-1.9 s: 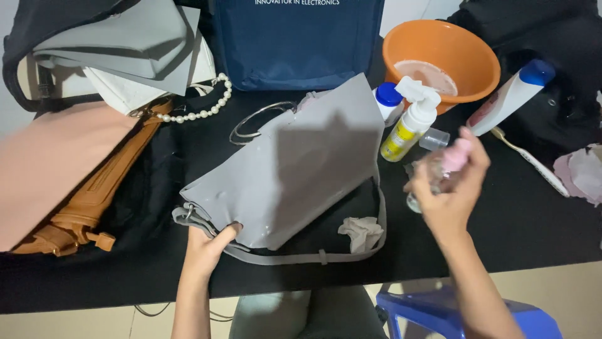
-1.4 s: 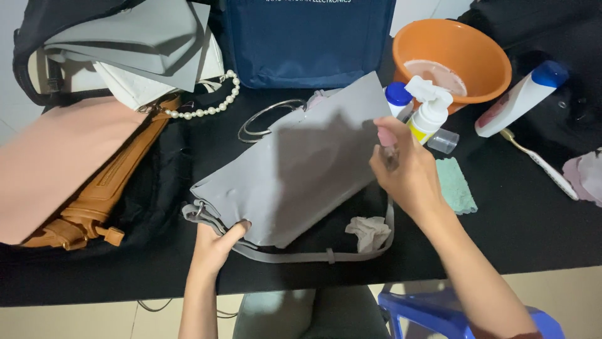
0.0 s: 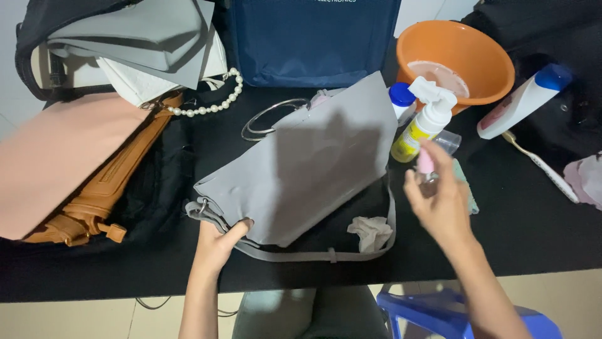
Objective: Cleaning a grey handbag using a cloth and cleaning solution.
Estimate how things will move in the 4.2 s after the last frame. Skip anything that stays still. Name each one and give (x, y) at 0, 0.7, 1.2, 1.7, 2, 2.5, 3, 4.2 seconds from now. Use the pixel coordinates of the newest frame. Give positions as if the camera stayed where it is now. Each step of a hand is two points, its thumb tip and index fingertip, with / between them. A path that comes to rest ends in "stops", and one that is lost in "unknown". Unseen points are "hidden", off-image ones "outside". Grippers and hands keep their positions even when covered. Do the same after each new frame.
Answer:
clear spray bottle with pink nozzle: (426, 179) (417, 170) (518, 173) (524, 179) stops
white wiping cloth: (371, 233) (371, 233) (371, 233) (371, 233) (368, 229) (350, 103) (326, 107) (373, 99)
left hand: (248, 224)/(227, 186) (248, 221)/(228, 185) (248, 222)/(239, 191) (249, 223)/(238, 191) (249, 221)/(231, 186) (249, 225)/(233, 190) (250, 223)/(242, 192) (251, 223)/(239, 191)
right hand: (411, 177)/(423, 146) (390, 160)/(422, 126) (523, 158)/(591, 144) (510, 171)/(498, 171) (377, 229)/(374, 224) (359, 101)/(360, 91) (332, 123)/(332, 110) (382, 106)/(381, 106)

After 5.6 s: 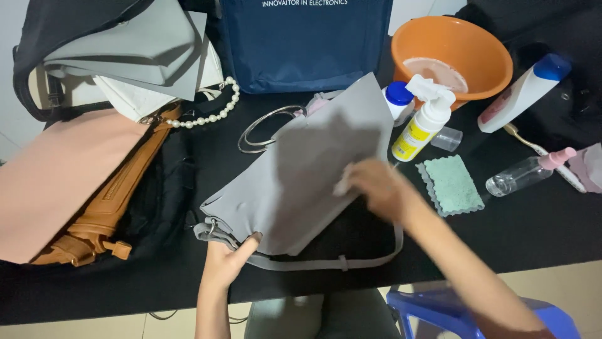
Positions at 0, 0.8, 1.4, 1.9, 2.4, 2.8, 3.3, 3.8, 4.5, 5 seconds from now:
white wiping cloth: (344, 182) (325, 175) (290, 181) (344, 112) (367, 98) (264, 175) (316, 101) (334, 113) (349, 149) (329, 188)
left hand: (257, 234)/(243, 202) (259, 232)/(244, 200) (258, 233)/(239, 199) (259, 234)/(245, 203) (254, 238)/(237, 205) (254, 238)/(241, 209) (254, 240)/(246, 215) (255, 239)/(244, 208) (255, 239)/(235, 204) (255, 239)/(238, 205)
right hand: (376, 186)/(342, 192) (330, 186)/(326, 181) (296, 201)/(292, 202) (348, 130)/(344, 121) (376, 113)/(366, 106) (278, 190)/(265, 184) (326, 113)/(322, 116) (348, 129)/(338, 125) (363, 155)/(357, 158) (344, 194)/(335, 200)

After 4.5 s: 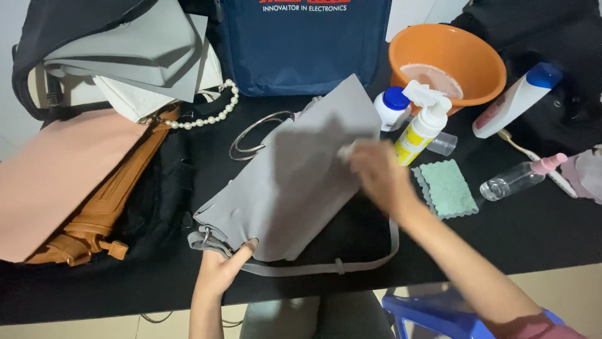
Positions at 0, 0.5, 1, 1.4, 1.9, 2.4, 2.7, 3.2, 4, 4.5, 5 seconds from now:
white wiping cloth: (347, 153) (326, 191) (338, 169) (303, 219) (345, 168) (365, 118) (317, 158) (298, 146) (346, 87) (341, 89) (303, 160)
left hand: (253, 240)/(233, 206) (253, 241)/(236, 207) (253, 241)/(238, 207) (255, 242)/(240, 209) stops
right hand: (360, 159)/(355, 162) (341, 197)/(333, 203) (360, 191)/(336, 185) (312, 225)/(311, 226) (339, 185)/(339, 176) (371, 133)/(363, 126) (327, 176)/(319, 171) (308, 164)/(299, 154) (356, 96)/(350, 90) (353, 105)/(344, 93) (317, 176)/(307, 175)

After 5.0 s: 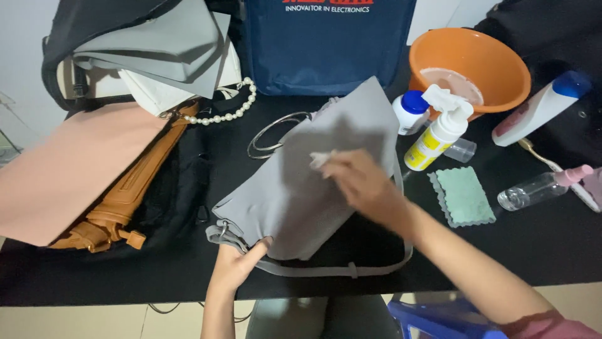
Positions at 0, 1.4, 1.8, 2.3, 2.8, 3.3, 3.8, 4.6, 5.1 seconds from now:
white wiping cloth: (322, 160) (395, 107) (352, 183) (293, 240) (371, 172) (366, 180) (345, 198) (394, 149) (382, 152)
right hand: (335, 176)/(325, 175) (399, 123)/(392, 114) (384, 186)/(360, 187) (321, 254)/(303, 239) (367, 182)/(366, 182) (371, 196)/(358, 191) (359, 221)/(342, 208) (400, 155)/(394, 151) (383, 164)/(382, 163)

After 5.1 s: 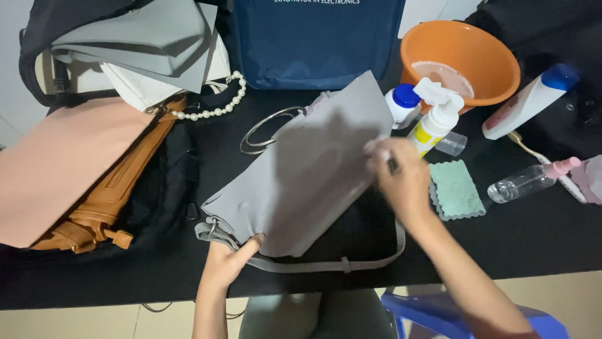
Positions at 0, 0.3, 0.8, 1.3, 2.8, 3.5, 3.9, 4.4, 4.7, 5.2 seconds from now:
grey handbag: (305, 172) (304, 174) (302, 174) (291, 160) (266, 147) stops
white wiping cloth: (373, 148) (332, 186) (335, 133) (318, 184) (234, 177) (264, 197) (269, 206) (304, 195) (295, 178) (271, 186)
left hand: (260, 236)/(249, 205) (259, 236)/(249, 207) (259, 236)/(250, 208) (253, 219)/(199, 177) (199, 173)/(204, 169) (231, 177)/(234, 175) (216, 179)/(219, 174) (288, 210)/(291, 210) (255, 191)/(268, 158) (214, 181)/(231, 175)
right hand: (375, 159)/(373, 158) (339, 194)/(335, 190) (341, 152)/(336, 148) (333, 182)/(318, 171) (300, 176)/(293, 175) (294, 182)/(281, 186) (285, 203)/(284, 212) (332, 147)/(328, 149) (337, 143)/(322, 130) (320, 168)/(316, 132)

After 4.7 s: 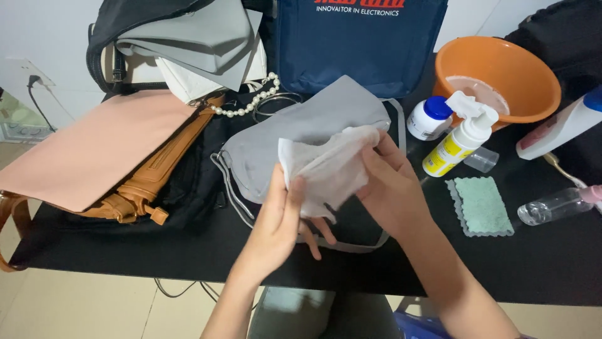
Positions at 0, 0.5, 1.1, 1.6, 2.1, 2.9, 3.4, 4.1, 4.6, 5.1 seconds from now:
grey handbag: (305, 137) (305, 137) (305, 137) (305, 137) (305, 137) (305, 137) (305, 137) (313, 149) (344, 167) (343, 169)
white wiping cloth: (325, 172) (302, 179) (300, 188) (304, 182) (322, 193) (313, 197) (372, 182) (429, 135) (441, 152) (419, 168)
left hand: (290, 179)/(302, 151) (250, 169)/(265, 165) (285, 177)/(269, 156) (276, 189)/(269, 159) (270, 206)/(287, 204) (297, 179)/(306, 181) (225, 131)/(208, 144) (244, 147)/(240, 146) (291, 196)/(282, 179) (300, 226)/(292, 214)
right hand: (369, 143)/(355, 130) (351, 164)/(349, 131) (332, 182)/(341, 138) (351, 181)/(354, 135) (368, 167)/(362, 143) (323, 201)/(321, 178) (380, 174)/(380, 156) (432, 167)/(458, 116) (386, 169)/(428, 143) (378, 177)/(417, 162)

